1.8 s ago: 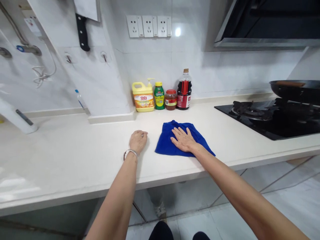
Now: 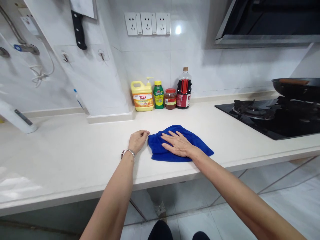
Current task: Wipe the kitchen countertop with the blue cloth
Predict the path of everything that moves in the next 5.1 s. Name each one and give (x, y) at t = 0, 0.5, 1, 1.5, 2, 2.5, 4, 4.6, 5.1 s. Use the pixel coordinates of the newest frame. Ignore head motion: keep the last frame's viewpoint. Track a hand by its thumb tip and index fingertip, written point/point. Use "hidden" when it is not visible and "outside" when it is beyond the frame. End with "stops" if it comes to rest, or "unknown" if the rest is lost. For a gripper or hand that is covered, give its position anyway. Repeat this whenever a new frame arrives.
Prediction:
blue cloth: (178, 144) (177, 143) (194, 145) (191, 156) (171, 162) (221, 154) (201, 161) (168, 171) (198, 171)
left hand: (145, 133)/(150, 134) (145, 133)/(149, 134) (145, 134)/(150, 134) (146, 133)/(150, 133) (146, 133)/(148, 133) (145, 131)/(147, 133) (147, 133)/(150, 133) (145, 138)/(149, 139) (82, 164)/(87, 167)
right hand: (162, 146)/(159, 138) (164, 139)/(165, 134) (184, 141)/(182, 135) (177, 155)/(180, 144) (161, 169)/(162, 157) (223, 158)/(216, 147) (196, 166)/(192, 153) (159, 184)/(157, 167) (200, 179)/(189, 167)

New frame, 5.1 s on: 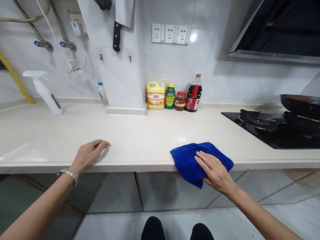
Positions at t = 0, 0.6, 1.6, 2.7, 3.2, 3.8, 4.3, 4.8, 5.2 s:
blue cloth: (201, 163) (170, 161) (135, 161) (79, 167) (36, 170) (42, 168) (124, 161) (169, 156) (176, 153)
left hand: (105, 143)/(107, 147) (109, 146)/(109, 149) (145, 167)/(143, 153) (80, 171)/(87, 160) (32, 171)/(38, 163) (45, 165)/(52, 161) (135, 167)/(135, 153) (183, 164)/(182, 147) (193, 166)/(191, 143)
right hand: (202, 171)/(194, 158) (165, 169)/(161, 156) (178, 148)/(170, 145) (183, 153)/(180, 148) unknown

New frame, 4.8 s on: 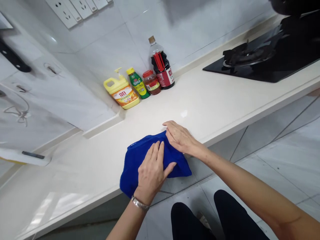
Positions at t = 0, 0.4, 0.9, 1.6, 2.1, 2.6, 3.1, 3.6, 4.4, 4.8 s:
blue cloth: (153, 162) (159, 153) (175, 142) (196, 130) (194, 124) (193, 130) (193, 127) (197, 128) stops
left hand: (172, 161)/(163, 143) (184, 158)/(173, 132) (200, 149)/(187, 122) (226, 131)/(202, 109) (218, 124)/(199, 106) (209, 142)/(194, 118) (212, 140)/(196, 115) (200, 143)/(193, 124) (160, 137)/(157, 127) (159, 137)/(156, 126)
right hand: (168, 131)/(162, 126) (193, 115)/(187, 113) (211, 106)/(207, 111) (221, 96)/(209, 103) (213, 117)/(204, 115) (206, 114)/(200, 109) unknown

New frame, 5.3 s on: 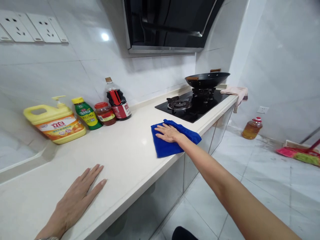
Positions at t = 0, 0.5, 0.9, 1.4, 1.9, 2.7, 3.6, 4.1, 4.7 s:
blue cloth: (174, 137) (167, 145) (170, 142) (175, 134) (174, 136) (139, 169) (130, 176) (125, 178) (60, 234)
left hand: (102, 183)/(102, 166) (101, 182)/(102, 166) (102, 182)/(102, 164) (99, 181)/(100, 166) (100, 181)/(104, 166) (107, 185)/(109, 166) (102, 182)/(103, 174) (121, 218)/(117, 185) outside
right hand: (155, 135)/(154, 129) (152, 142)/(149, 133) (161, 142)/(162, 132) (167, 130)/(168, 124) (166, 132)/(169, 125) (123, 168)/(131, 152) (135, 170)/(133, 156) (133, 171)/(133, 156) (63, 237)/(81, 196)

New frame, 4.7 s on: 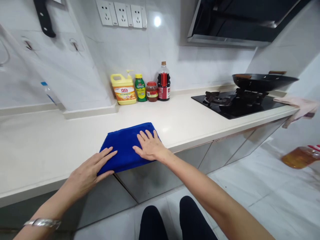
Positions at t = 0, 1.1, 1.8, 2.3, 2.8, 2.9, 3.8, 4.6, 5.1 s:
blue cloth: (129, 147) (123, 149) (79, 160) (75, 159) (111, 151) (118, 148) (148, 140) (57, 161) (24, 173)
left hand: (114, 172)/(116, 152) (150, 155)/(147, 139) (103, 173)/(104, 148) (98, 174)/(100, 148) (137, 162)/(134, 139) (144, 160)/(141, 137) (177, 149)/(169, 132) (91, 153)/(92, 143) (65, 153)/(61, 147)
right hand: (132, 147)/(137, 134) (168, 125)/(165, 125) (170, 126)/(166, 126) (171, 126)/(167, 126) (170, 127)/(167, 128) (170, 127)/(167, 128) (173, 125)/(166, 124) (173, 127)/(168, 126) (173, 127)/(169, 126)

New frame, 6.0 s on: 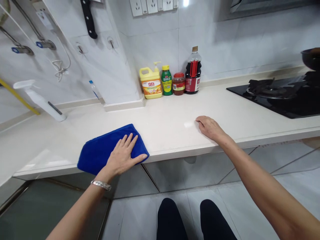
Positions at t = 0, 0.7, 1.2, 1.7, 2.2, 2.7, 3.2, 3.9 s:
blue cloth: (113, 150) (162, 142) (162, 144) (162, 143) (146, 138) (145, 136) (161, 137) (189, 137)
left hand: (145, 156)/(136, 136) (195, 154)/(188, 132) (192, 168)/(193, 144) (166, 144)/(161, 131) (148, 130)/(146, 122) (144, 130)/(143, 123) unknown
right hand: (200, 124)/(194, 121) (200, 122)/(195, 120) (201, 121)/(195, 120) (201, 122)/(194, 120) (201, 122)/(194, 121) (200, 123)/(195, 121) (200, 124)/(194, 123) (202, 118)/(196, 114)

